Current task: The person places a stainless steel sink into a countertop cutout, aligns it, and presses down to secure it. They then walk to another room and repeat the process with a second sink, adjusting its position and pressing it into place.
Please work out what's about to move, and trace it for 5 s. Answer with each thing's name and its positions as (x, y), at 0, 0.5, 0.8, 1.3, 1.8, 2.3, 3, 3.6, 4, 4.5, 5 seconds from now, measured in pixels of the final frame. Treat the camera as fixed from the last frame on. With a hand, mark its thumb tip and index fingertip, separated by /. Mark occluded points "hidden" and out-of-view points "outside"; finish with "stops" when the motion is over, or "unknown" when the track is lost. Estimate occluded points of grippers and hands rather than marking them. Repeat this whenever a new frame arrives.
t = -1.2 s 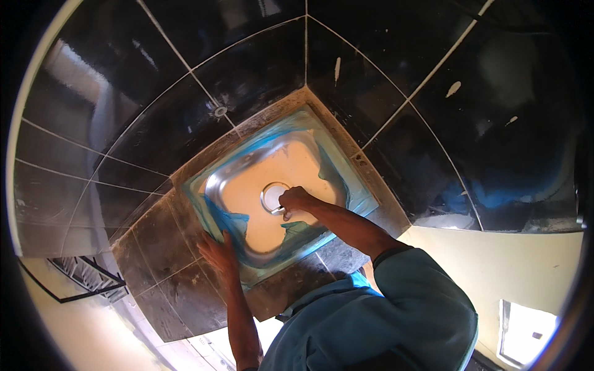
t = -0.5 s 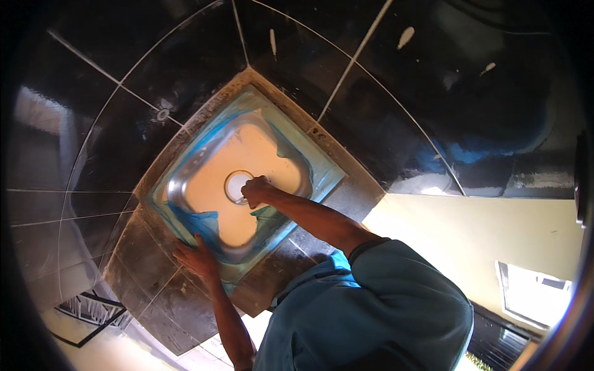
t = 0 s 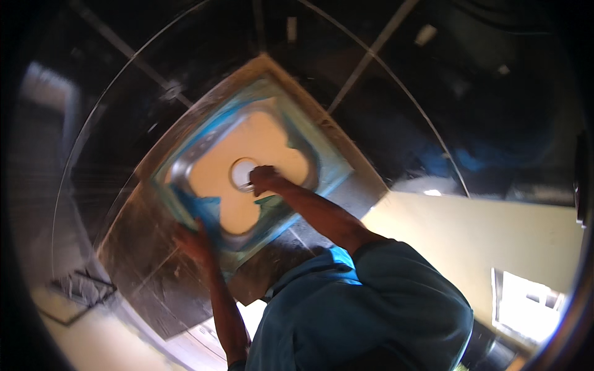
stainless steel sink with blue film: (248, 170) (240, 171) (232, 173) (224, 178) (246, 173) (250, 169) (247, 169) (249, 169) (251, 169) (250, 169) (247, 174)
black marker with white cap: (247, 186) (260, 176) (265, 171) (268, 172) (268, 176) (252, 184) (244, 188) (246, 183) (247, 182) (247, 180) (257, 180)
left hand: (196, 221)/(176, 224) (207, 241)/(199, 238) (210, 240)/(199, 236) (209, 250)/(198, 244) (220, 232)/(199, 232) (213, 231)/(189, 234) (205, 235)/(183, 237) (207, 233)/(184, 235) (207, 231)/(184, 234) (207, 231)/(185, 233) (213, 249)/(197, 245)
right hand: (260, 196)/(258, 184) (268, 186)/(272, 175) (271, 182)/(275, 176) (271, 182)/(274, 176) (270, 188)/(276, 178) (262, 193)/(262, 182) (256, 192)/(252, 186) (258, 191)/(257, 183) (260, 191)/(258, 183) (259, 191)/(259, 184) (262, 188)/(263, 180)

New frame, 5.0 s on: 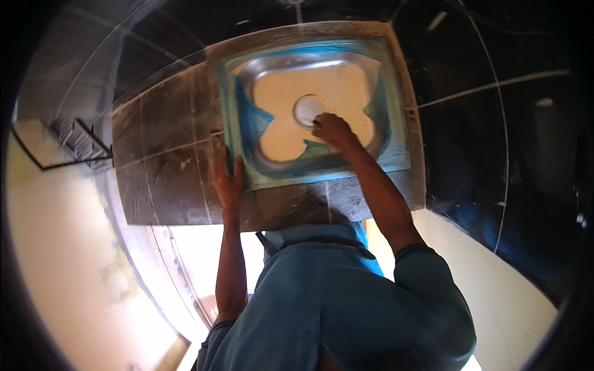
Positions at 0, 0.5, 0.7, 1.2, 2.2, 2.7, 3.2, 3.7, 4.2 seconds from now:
stainless steel sink with blue film: (311, 111) (307, 109) (305, 105) (292, 106) (248, 118) (255, 112) (258, 109) (256, 113) (254, 118)
black marker with white cap: (314, 123) (315, 119) (312, 57) (312, 44) (220, 52) (224, 132) (228, 137) (211, 38) (213, 51)
left hand: (238, 160)/(224, 149) (245, 182)/(234, 171) (260, 189)/(240, 172) (264, 194)/(244, 175) (254, 193)/(228, 175) (255, 193)/(225, 176) stops
right hand: (314, 134)/(319, 127) (315, 125)/(320, 116) (311, 71)/(314, 57) (316, 53)/(314, 37) (214, 65)/(223, 59) (232, 139)/(231, 132) (225, 151)/(245, 146) (211, 54)/(227, 48) (211, 64)/(226, 56)

